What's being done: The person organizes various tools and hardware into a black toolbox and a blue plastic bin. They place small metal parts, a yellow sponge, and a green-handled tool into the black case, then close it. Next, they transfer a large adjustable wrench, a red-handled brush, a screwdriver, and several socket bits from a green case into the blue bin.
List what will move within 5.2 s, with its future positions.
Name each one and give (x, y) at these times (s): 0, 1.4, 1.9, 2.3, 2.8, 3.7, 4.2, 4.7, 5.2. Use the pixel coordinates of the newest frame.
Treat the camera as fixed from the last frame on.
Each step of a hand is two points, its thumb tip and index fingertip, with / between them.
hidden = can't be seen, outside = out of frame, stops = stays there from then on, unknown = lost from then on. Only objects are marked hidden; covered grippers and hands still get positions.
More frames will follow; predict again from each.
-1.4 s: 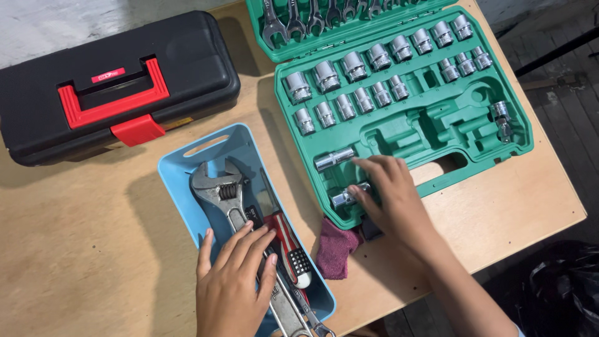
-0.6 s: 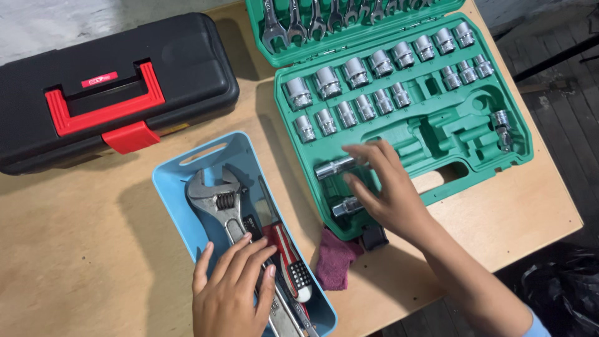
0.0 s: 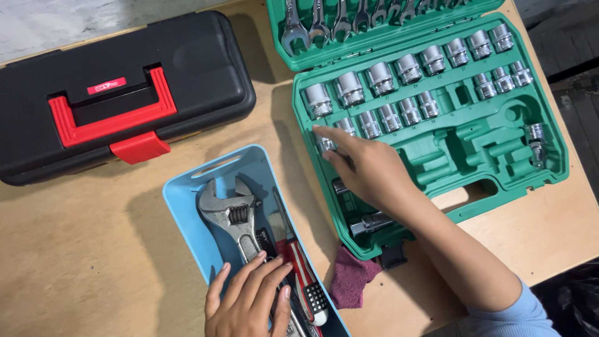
right hand: (327, 156)/(317, 127) (382, 192)/(384, 182) (377, 190)/(385, 185) (378, 191)/(385, 186) (386, 200)/(393, 199) (385, 232)/(384, 213) (385, 229)/(384, 223) (389, 227)/(385, 227) (381, 231)/(375, 223)

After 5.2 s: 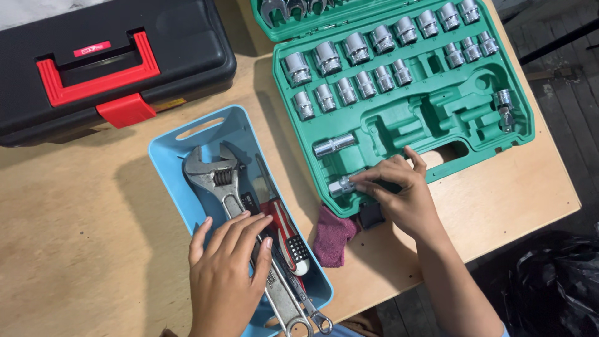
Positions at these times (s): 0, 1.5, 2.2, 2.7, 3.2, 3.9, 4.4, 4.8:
blue plastic bin with tools: (240, 213) (176, 238) (158, 229) (157, 177) (162, 165) (169, 160) stops
long chrome socket with hex end: (348, 184) (372, 180) (369, 184) (370, 183) (349, 192) (278, 209) (272, 218) (266, 215)
left hand: (268, 240)/(266, 221) (140, 288)/(50, 255) (209, 303)/(182, 281) (236, 225)/(204, 222) (245, 197)/(216, 195) (235, 208)/(190, 184) (138, 114)/(94, 68) (141, 112)/(97, 71)
right hand: (359, 189)/(353, 181) (394, 173)/(398, 164) (389, 177)/(391, 168) (391, 181)/(391, 173) (372, 188)/(372, 184) (294, 202)/(292, 197) (288, 210)/(283, 206) (281, 209)/(276, 206)

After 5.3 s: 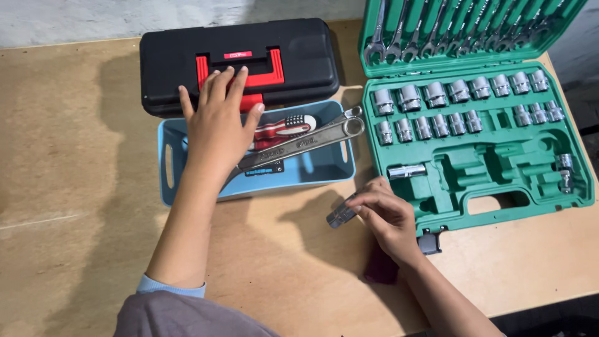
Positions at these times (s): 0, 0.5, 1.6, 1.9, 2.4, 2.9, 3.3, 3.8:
long chrome socket with hex end: (343, 213) (340, 213) (335, 214) (333, 214) (339, 212) (307, 213) (303, 209) (299, 206)
left hand: (261, 107)/(243, 69) (158, 90)/(117, 70) (168, 138)/(139, 109) (170, 134)/(152, 103) (320, 232)/(316, 191) (308, 220)/(307, 199) (307, 218)/(302, 198) (310, 218)/(295, 185)
right hand: (354, 209)/(350, 205) (349, 208)/(344, 204) (344, 210)/(339, 205) (343, 210)/(339, 206) (334, 223)/(334, 219) (340, 212)/(337, 202) (358, 206)/(349, 202) (406, 188)/(403, 163)

